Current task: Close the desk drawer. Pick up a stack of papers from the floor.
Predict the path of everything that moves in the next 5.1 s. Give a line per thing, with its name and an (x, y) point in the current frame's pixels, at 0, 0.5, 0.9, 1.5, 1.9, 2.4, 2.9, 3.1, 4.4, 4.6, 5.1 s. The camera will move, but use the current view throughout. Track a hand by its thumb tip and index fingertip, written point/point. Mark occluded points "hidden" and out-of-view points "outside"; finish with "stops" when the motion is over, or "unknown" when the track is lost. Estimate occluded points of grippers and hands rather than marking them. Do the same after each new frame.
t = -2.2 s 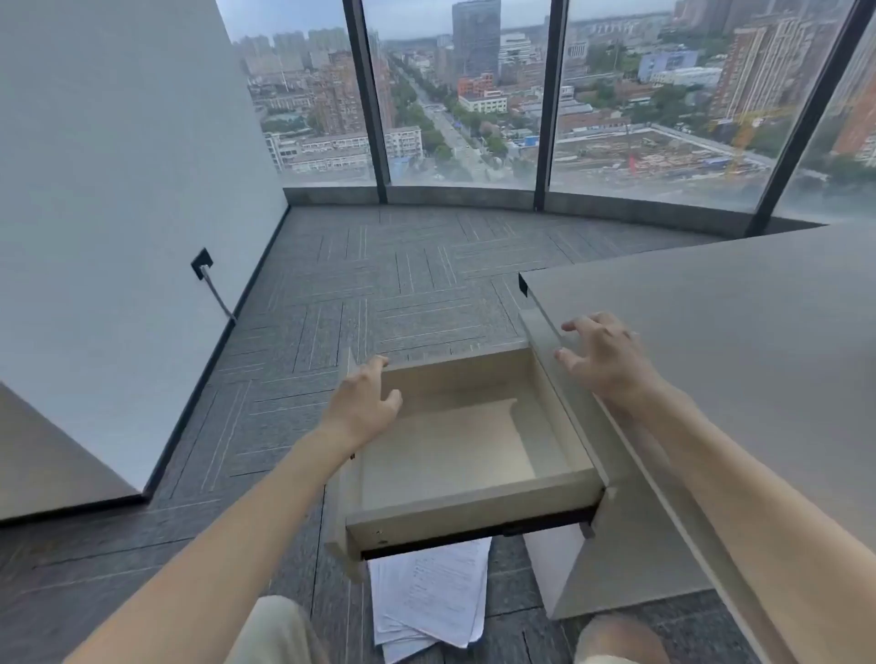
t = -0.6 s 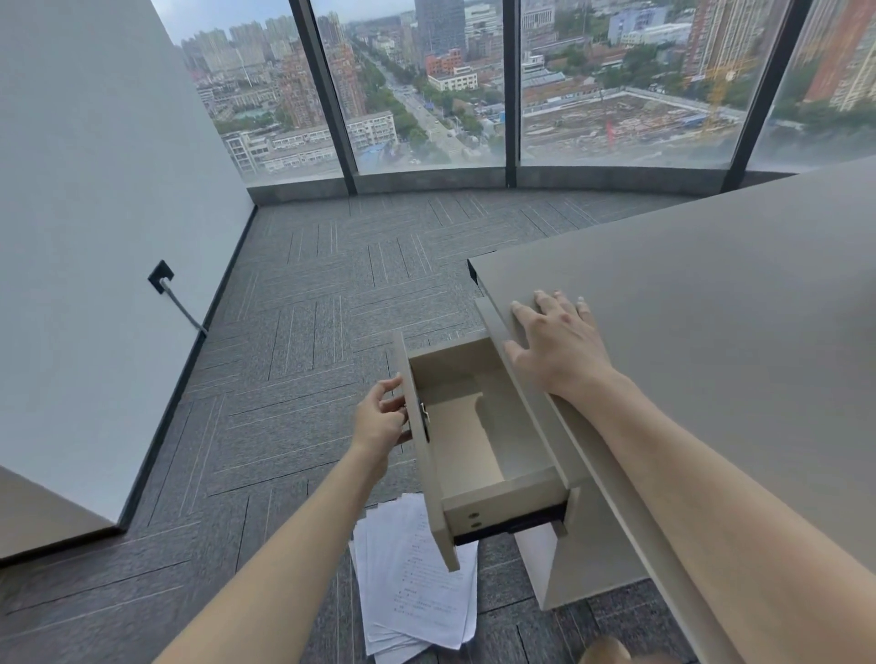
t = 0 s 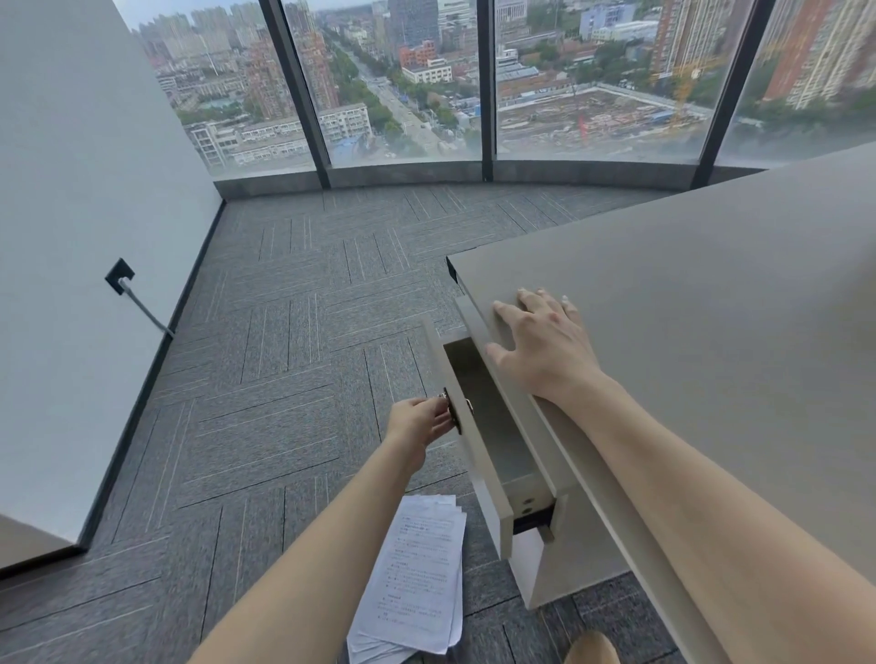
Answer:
beige desk drawer: (482, 431) (501, 427) (507, 415) (505, 408) stops
left hand: (451, 404)/(450, 405) (482, 394)/(480, 397) (497, 393)/(492, 395) (488, 390)/(487, 402) (484, 392)/(483, 402) (457, 396)/(447, 404) (341, 431)/(341, 415) (279, 467)/(271, 456) (331, 549)/(323, 558) (345, 562)/(339, 573) (345, 586)/(335, 585)
right hand: (488, 343)/(495, 305) (490, 343)/(497, 308) (493, 342)/(498, 311) (490, 340)/(497, 308) (489, 341)/(498, 310) (490, 345)/(500, 318) (423, 413)/(439, 377) (365, 473)/(387, 411) (395, 531)/(408, 520) (412, 542)/(423, 534) (426, 567)/(449, 552)

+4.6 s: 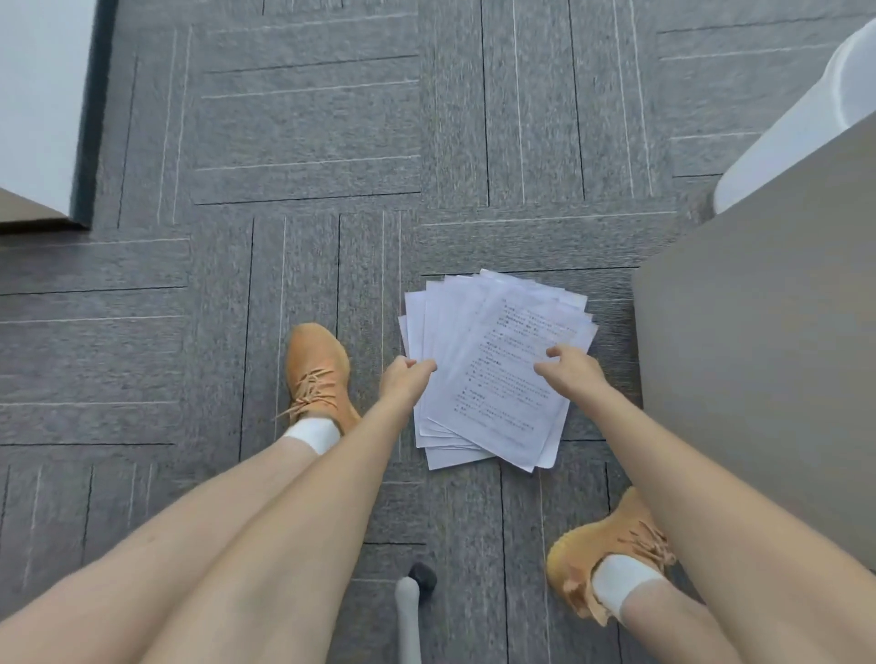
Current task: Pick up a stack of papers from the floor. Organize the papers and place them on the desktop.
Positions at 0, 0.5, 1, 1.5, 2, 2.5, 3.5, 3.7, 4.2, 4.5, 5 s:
left hand: (434, 363)/(420, 367) (421, 373)/(405, 362) (429, 375)/(416, 355) (446, 370)/(431, 350) (453, 377)/(436, 372) (453, 372)/(452, 352) unknown
right hand: (539, 365)/(549, 352) (529, 380)/(560, 366) (510, 371)/(532, 347) (514, 376)/(547, 349) (502, 391)/(534, 357) (530, 373)/(554, 357) unknown

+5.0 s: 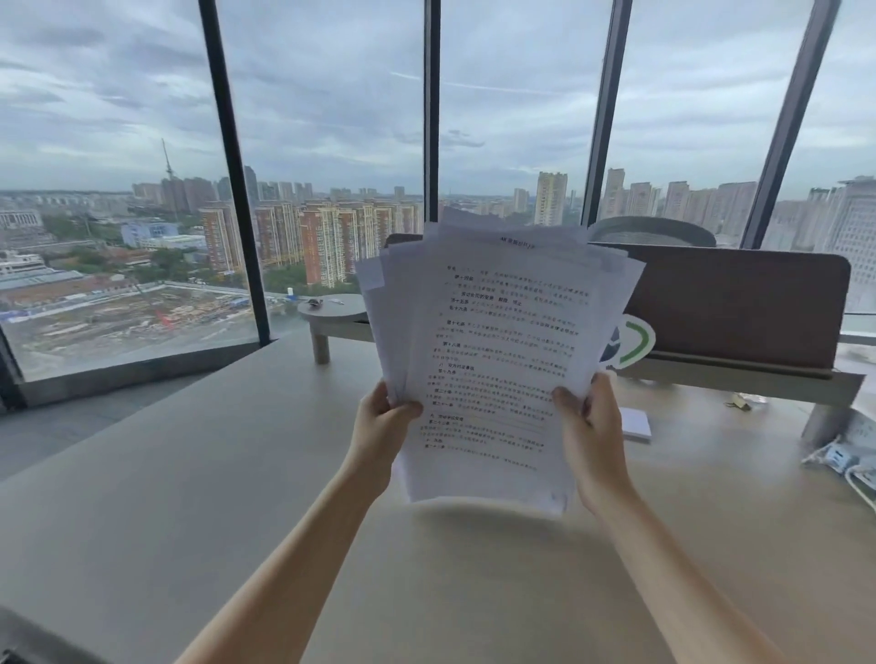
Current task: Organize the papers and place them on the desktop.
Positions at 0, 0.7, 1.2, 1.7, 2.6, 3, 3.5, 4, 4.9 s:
stack of printed white papers: (493, 363) (506, 413) (504, 424) (498, 414) (496, 403) (483, 389) (469, 398) (422, 398) (276, 427)
left hand: (418, 417)/(425, 384) (424, 417)/(433, 386) (437, 422)/(442, 395) (431, 434)/(443, 417) (413, 428)/(436, 428) (413, 437)/(432, 425) (406, 452)/(422, 430) (356, 446)/(369, 439) (214, 430)/(218, 428)
right hand: (561, 389)/(561, 383) (577, 399)/(585, 387) (570, 388)/(584, 362) (551, 406)/(564, 402) (557, 420)/(559, 416) (539, 427)/(541, 409) (521, 444)/(522, 423) (479, 426)/(479, 406) (324, 428)/(312, 427)

